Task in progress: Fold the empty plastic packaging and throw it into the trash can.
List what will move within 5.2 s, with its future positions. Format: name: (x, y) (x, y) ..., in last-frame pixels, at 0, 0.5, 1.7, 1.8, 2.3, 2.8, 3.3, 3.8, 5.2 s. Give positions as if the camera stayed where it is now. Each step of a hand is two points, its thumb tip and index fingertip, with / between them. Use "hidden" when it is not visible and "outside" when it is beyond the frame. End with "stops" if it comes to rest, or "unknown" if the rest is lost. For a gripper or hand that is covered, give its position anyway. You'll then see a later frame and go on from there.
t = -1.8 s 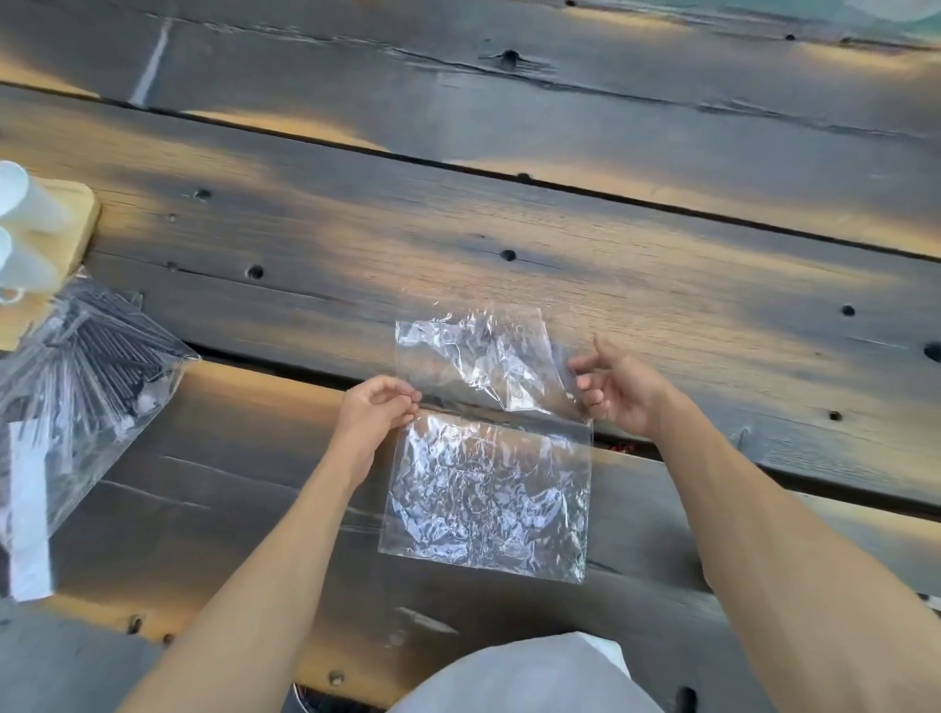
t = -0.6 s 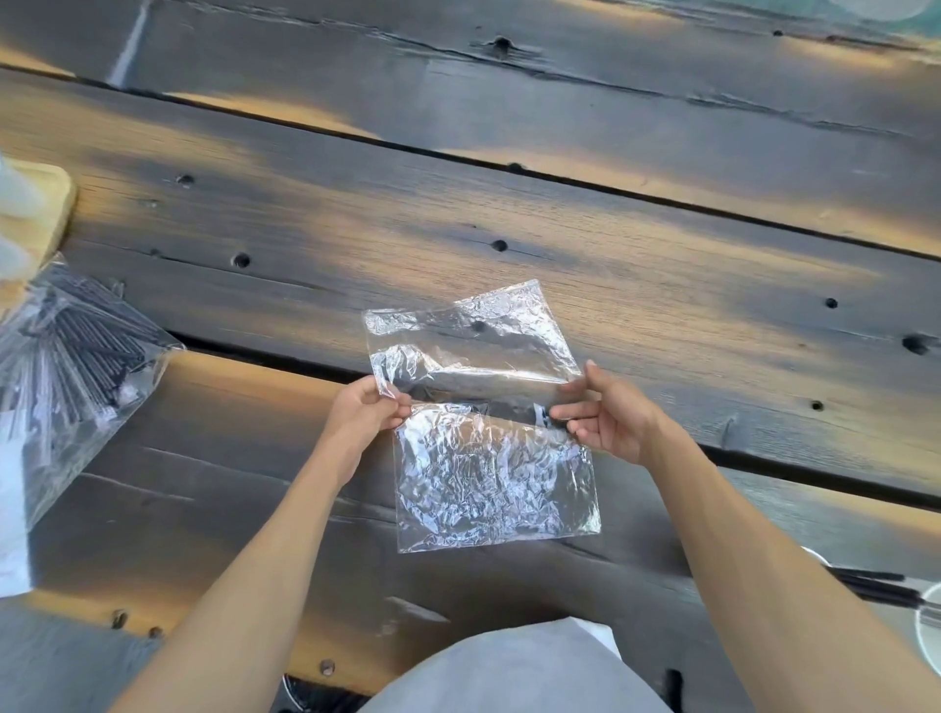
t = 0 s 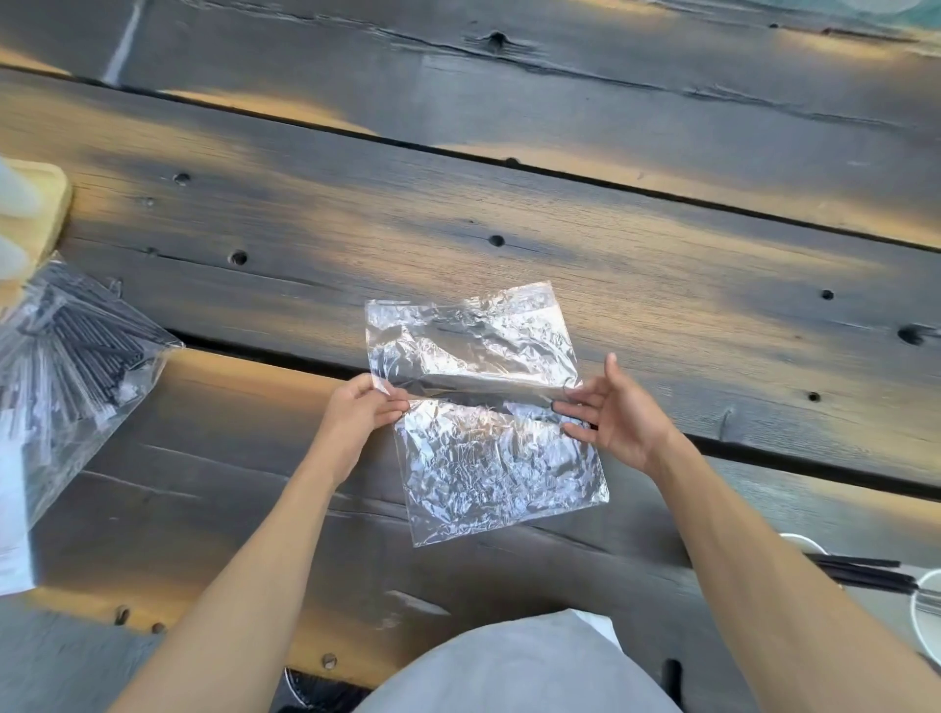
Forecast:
clear plastic packaging bag: (485, 415) (503, 467) (502, 469) (503, 470) (499, 454) (487, 451) (489, 437) (510, 465) (532, 490)
left hand: (386, 397)/(398, 397) (404, 409)/(402, 437) (402, 438)/(398, 403) (401, 436)/(396, 403) (398, 415)/(389, 387) (482, 508)/(494, 505) (457, 444)/(465, 433) (457, 471)/(463, 464) (484, 467)/(473, 463)
right hand: (605, 356)/(576, 396) (621, 369)/(576, 426) (591, 421)/(590, 401) (592, 426)/(592, 406) (602, 419)/(594, 408) (523, 498)/(516, 506) (563, 457)/(552, 459) (584, 452)/(571, 437) (603, 471)/(600, 449)

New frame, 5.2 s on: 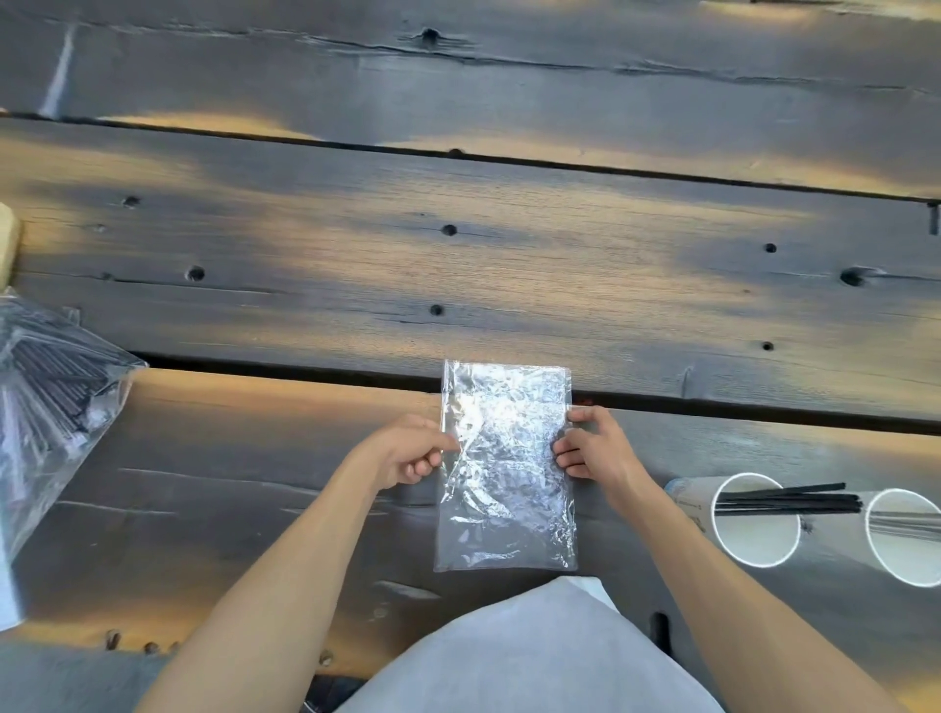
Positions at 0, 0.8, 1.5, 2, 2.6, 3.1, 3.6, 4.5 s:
clear plastic packaging bag: (506, 466) (494, 453) (497, 474) (511, 497) (518, 514) (523, 519) (519, 579) outside
left hand: (456, 449)/(446, 446) (428, 442)/(436, 445) (415, 426)/(428, 443) (440, 465)/(432, 456) (460, 496)/(441, 524) (479, 532)/(467, 512) (479, 613)/(478, 599) outside
right hand: (572, 439)/(568, 419) (553, 422)/(544, 422) (559, 426)/(539, 437) (568, 437)/(556, 428) (571, 485)/(584, 479) (586, 495)/(586, 481) (570, 525)/(573, 532) outside

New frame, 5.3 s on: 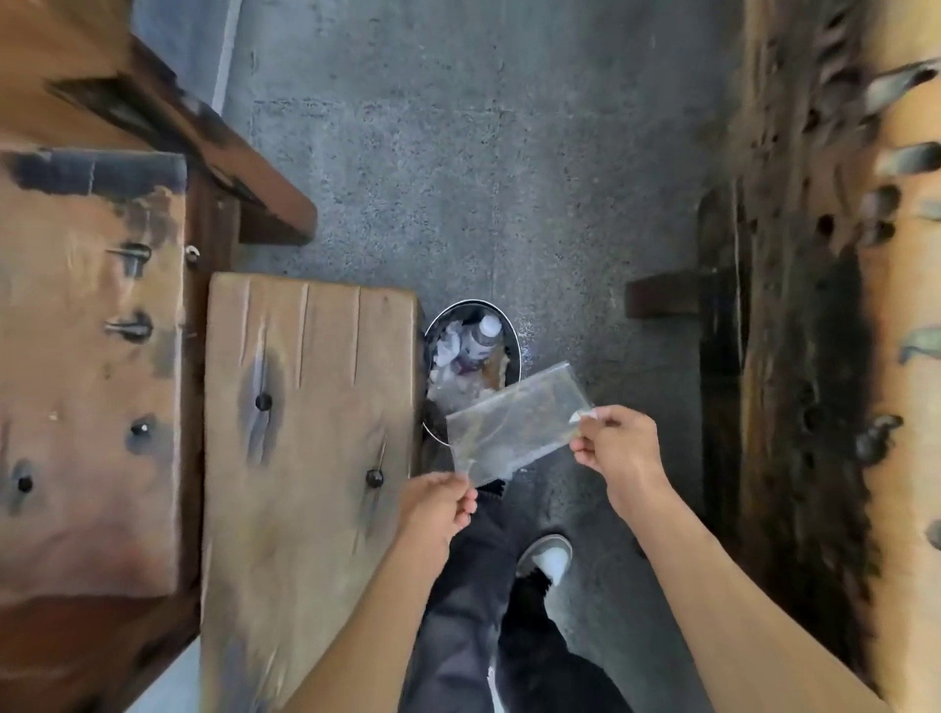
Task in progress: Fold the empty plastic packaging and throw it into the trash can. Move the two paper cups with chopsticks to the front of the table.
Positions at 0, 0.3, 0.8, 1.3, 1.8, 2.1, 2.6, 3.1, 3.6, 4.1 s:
clear plastic packaging bag: (519, 425) (505, 407) (488, 395) (482, 389) hidden hidden hidden hidden hidden hidden
left hand: (464, 485)/(469, 486) (472, 473)/(478, 471) (476, 461)/(476, 458) (471, 407)/(478, 414) outside unknown
right hand: (587, 423)/(579, 425) (561, 392)/(556, 394) (534, 385)/(529, 383) (551, 353)/(549, 368) outside unknown

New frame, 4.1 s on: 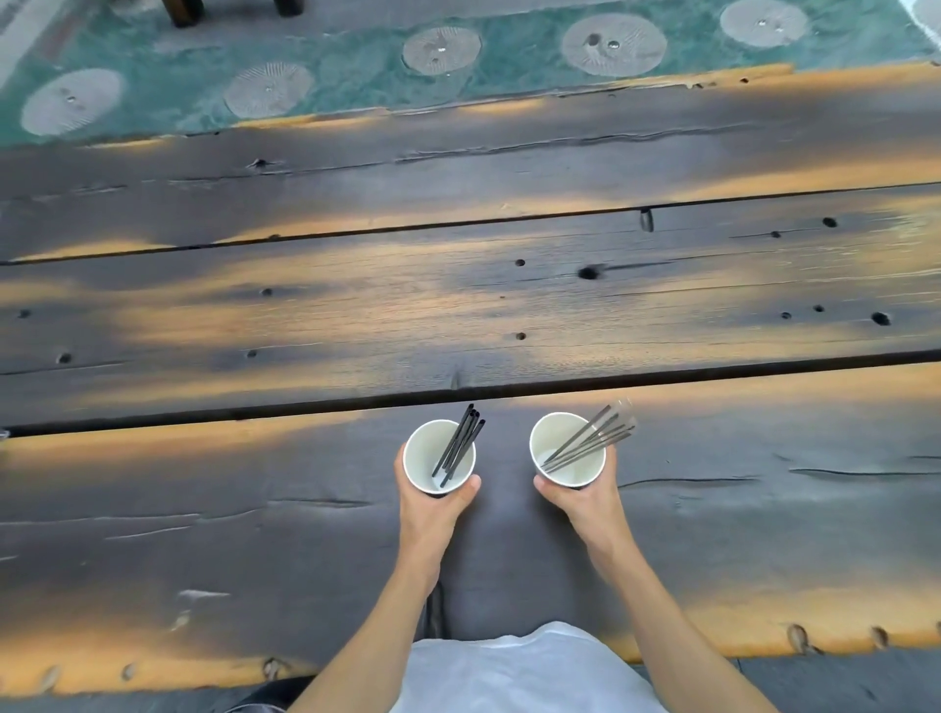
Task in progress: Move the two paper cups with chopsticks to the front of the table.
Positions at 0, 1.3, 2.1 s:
paper cup with black chopsticks: (440, 462) (412, 183) (419, 168)
paper cup with wrapped gray chopsticks: (568, 453) (520, 166) (511, 161)
left hand: (479, 482)/(428, 443) (439, 193)/(404, 170) (441, 183)/(392, 154)
right hand: (535, 483)/(571, 441) (497, 180)/(530, 157) (491, 183)/(532, 149)

